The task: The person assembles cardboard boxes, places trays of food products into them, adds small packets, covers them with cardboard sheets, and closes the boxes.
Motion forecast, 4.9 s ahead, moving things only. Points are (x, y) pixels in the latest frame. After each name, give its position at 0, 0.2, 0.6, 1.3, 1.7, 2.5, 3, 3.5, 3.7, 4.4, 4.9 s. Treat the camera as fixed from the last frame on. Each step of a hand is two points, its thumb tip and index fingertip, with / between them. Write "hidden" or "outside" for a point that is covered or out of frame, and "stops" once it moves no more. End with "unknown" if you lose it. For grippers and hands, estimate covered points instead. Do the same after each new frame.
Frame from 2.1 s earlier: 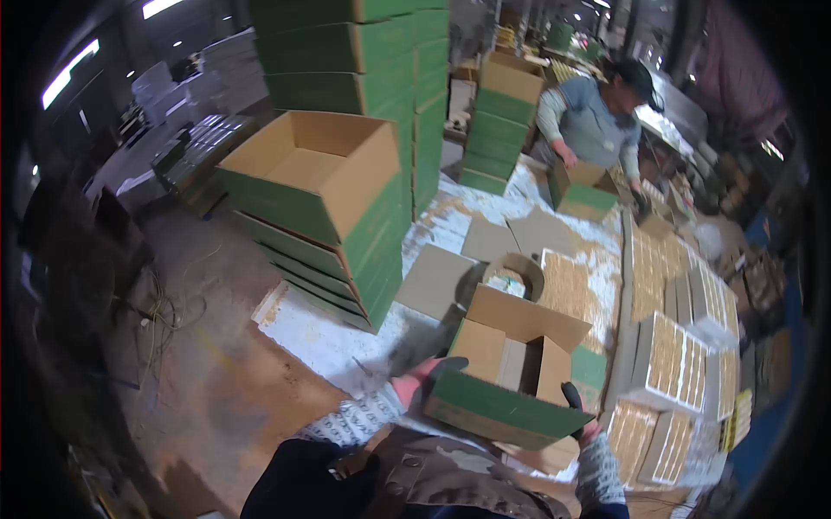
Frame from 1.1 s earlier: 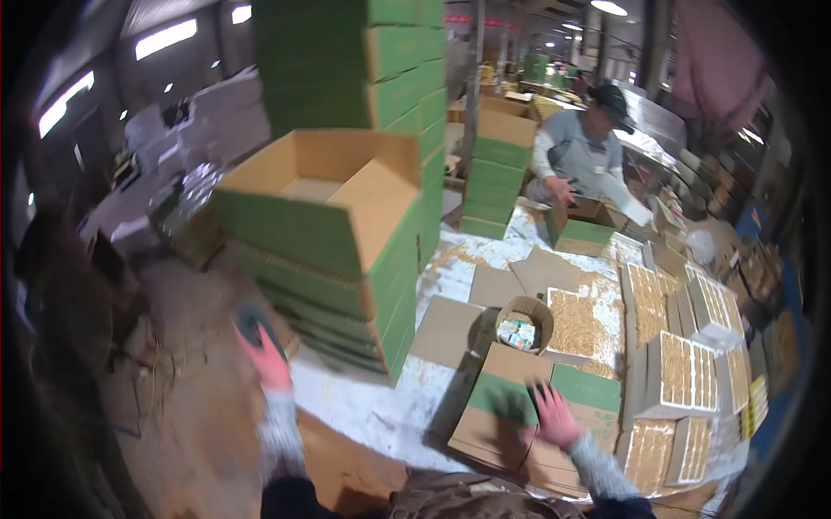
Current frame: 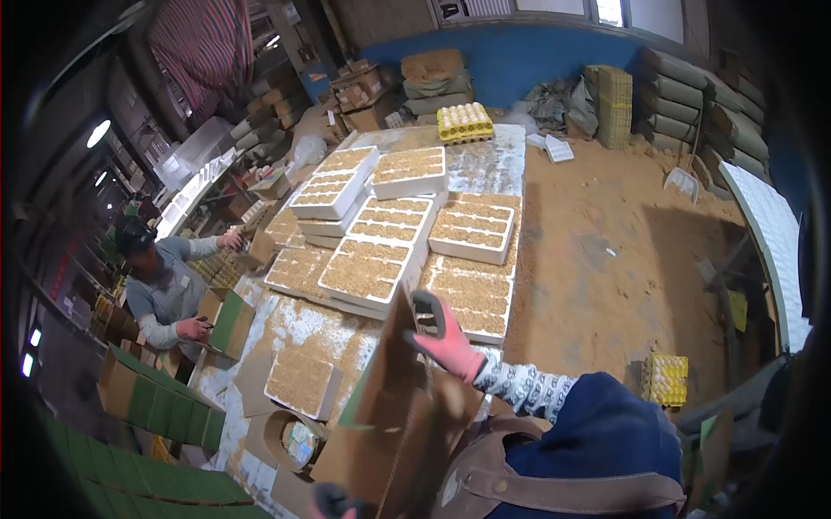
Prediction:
green cardboard box: (396, 415) (351, 440) (355, 453) (346, 460) (369, 448) stops
white foam tray of food: (465, 298) (465, 298) (465, 298) (465, 298) (466, 302) (355, 445) (389, 437) (369, 447) (369, 447) hidden hidden
brown cardboard sheet: (264, 439) (264, 439) (264, 439) (264, 439) (264, 439) (264, 439) (264, 439) (290, 490) (292, 483) (360, 449) hidden
small packet: hidden hidden hidden hidden hidden hidden hidden (293, 437) (277, 424) hidden hidden
left hand: (344, 497)/(332, 489) (350, 486)/(339, 473) (307, 475)/(293, 465) (294, 503)/(307, 490) (315, 483)/(303, 477) (320, 483)/(322, 475) (305, 493)/(293, 497) (300, 492)/(275, 506) (293, 491)/(281, 498) (413, 453)/(403, 430) (377, 483)/(345, 462)
right hand: (409, 334)/(419, 291) (362, 448)/(333, 441) (307, 441)/(322, 439) (429, 439)/(406, 408) (499, 308)/(515, 299) (370, 423)/(360, 415) (398, 411)/(385, 386) (300, 435)/(294, 433) (280, 426)/(279, 422) (376, 433)/(356, 424) (385, 407)/(370, 388)

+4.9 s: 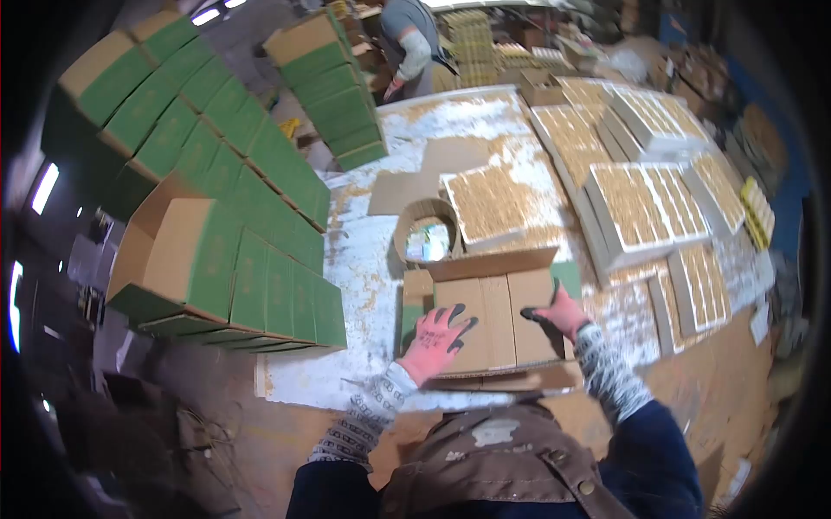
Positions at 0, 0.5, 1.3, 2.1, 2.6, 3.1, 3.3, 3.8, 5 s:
green cardboard box: (493, 318) (455, 271) (137, 234) stops
green cardboard box: (415, 311) (415, 311) (415, 311) (561, 325) (528, 335) (494, 312) (503, 320) (475, 321) (506, 338)
white foam tray of food: (623, 210) (623, 210) (623, 210) (623, 210) (623, 210) (623, 210) (623, 210) (623, 210) (509, 272)
left hand: (455, 348)/(461, 308) (330, 344)/(339, 317) (142, 312)/(130, 306) (483, 413)/(484, 369) (464, 344)/(454, 323) (458, 351)/(423, 290) (461, 342)/(408, 287) (384, 325)/(379, 293) (419, 294)/(423, 277)
right hand: (537, 310)/(542, 283) (531, 289)/(530, 267) (162, 223)/(171, 205) (593, 323)/(590, 290) (612, 301)/(628, 281) (516, 303)/(495, 283) (549, 244)/(552, 212) (560, 367)/(569, 335) (579, 320)/(577, 289)

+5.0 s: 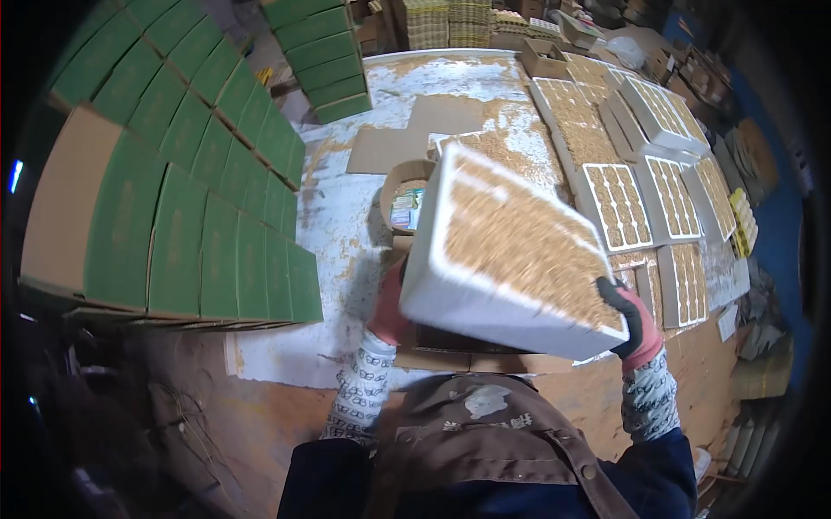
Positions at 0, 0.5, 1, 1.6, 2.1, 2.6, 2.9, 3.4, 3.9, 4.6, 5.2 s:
green cardboard box: (467, 350) (467, 350) (467, 350) (467, 350) (467, 350) (467, 350) (493, 289) (497, 288) (480, 295) (479, 298) (216, 16)
white foam tray of food: (517, 253) (493, 295) (490, 310) (490, 310) (490, 310) (490, 310) (490, 310) (490, 310) hidden hidden hidden
white foam tray of food: (480, 149) (480, 149) (484, 162) (532, 154) stops
brown cardboard sheet: (386, 151) (386, 151) (386, 151) (385, 149) (468, 160) (490, 240) (489, 294) (497, 291) (472, 297) hidden hidden
brown cardboard sheet: hidden hidden hidden hidden (475, 150) (487, 174) (481, 193) stops
small packet: hidden hidden hidden (406, 201) (401, 185) hidden hidden hidden hidden hidden hidden
left hand: (422, 276)/(425, 254) (424, 294)/(416, 260) (423, 215)/(411, 190) (403, 210)/(397, 195) (391, 197)/(376, 185) (426, 291)/(442, 245) (425, 311)/(405, 277) (420, 309)/(406, 279) (456, 317)/(459, 303) (456, 317)/(415, 290) (60, 352)/(53, 353)
right hand: (597, 318)/(601, 286) (553, 307)/(561, 262) (449, 175)/(439, 164) (400, 163)/(395, 144) (497, 148)/(501, 141) (558, 284)/(534, 279) (553, 326)/(535, 302) (565, 319)/(551, 309) (600, 255)/(592, 246) (543, 267)/(535, 267) (299, 126)/(293, 124)

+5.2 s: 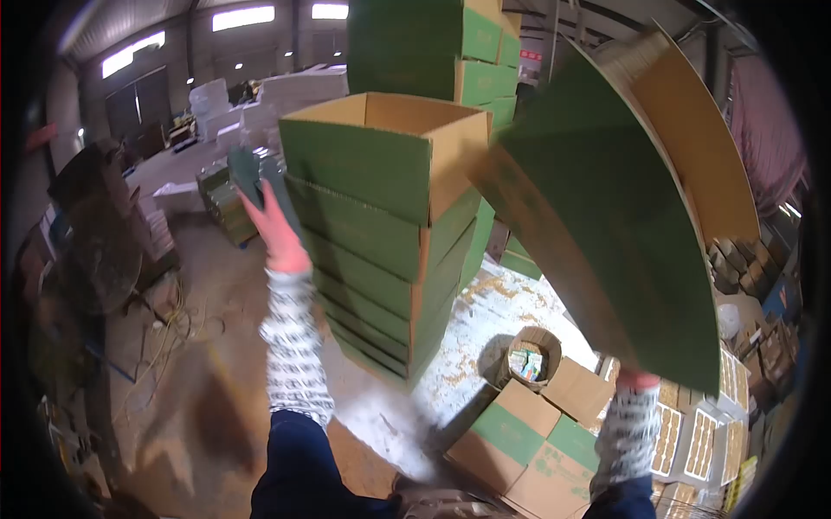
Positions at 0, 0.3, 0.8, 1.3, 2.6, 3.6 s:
green cardboard box: (617, 208) (399, 81) stops
green cardboard box: (532, 454) (532, 454) (552, 450) outside (607, 458) (570, 446)
left hand: (268, 182)/(248, 169) (280, 165)/(283, 149) (454, 395)/(456, 342) (557, 514)/(578, 495) (577, 444)/(590, 421) (555, 408)/(543, 394)
right hand: (628, 292)/(608, 283) (539, 131)/(527, 139) (526, 505)/(554, 462) (666, 473)/(682, 467) (610, 492)/(611, 502) (651, 447)/(643, 442)

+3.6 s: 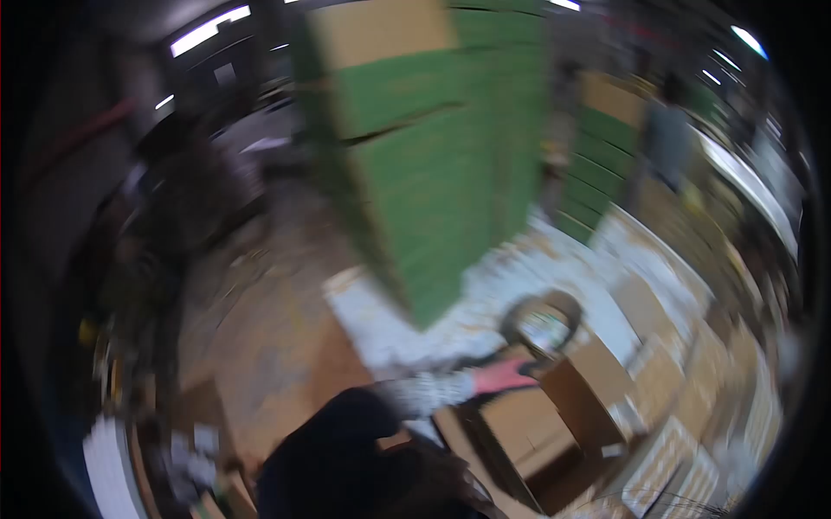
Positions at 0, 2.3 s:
green cardboard box: (545, 435) (495, 433)
brown cardboard sheet: (600, 370) (552, 427)
left hand: (536, 382)/(535, 364) (508, 385)/(525, 386)
right hand: (643, 478)/(640, 469) (556, 494)/(572, 474)

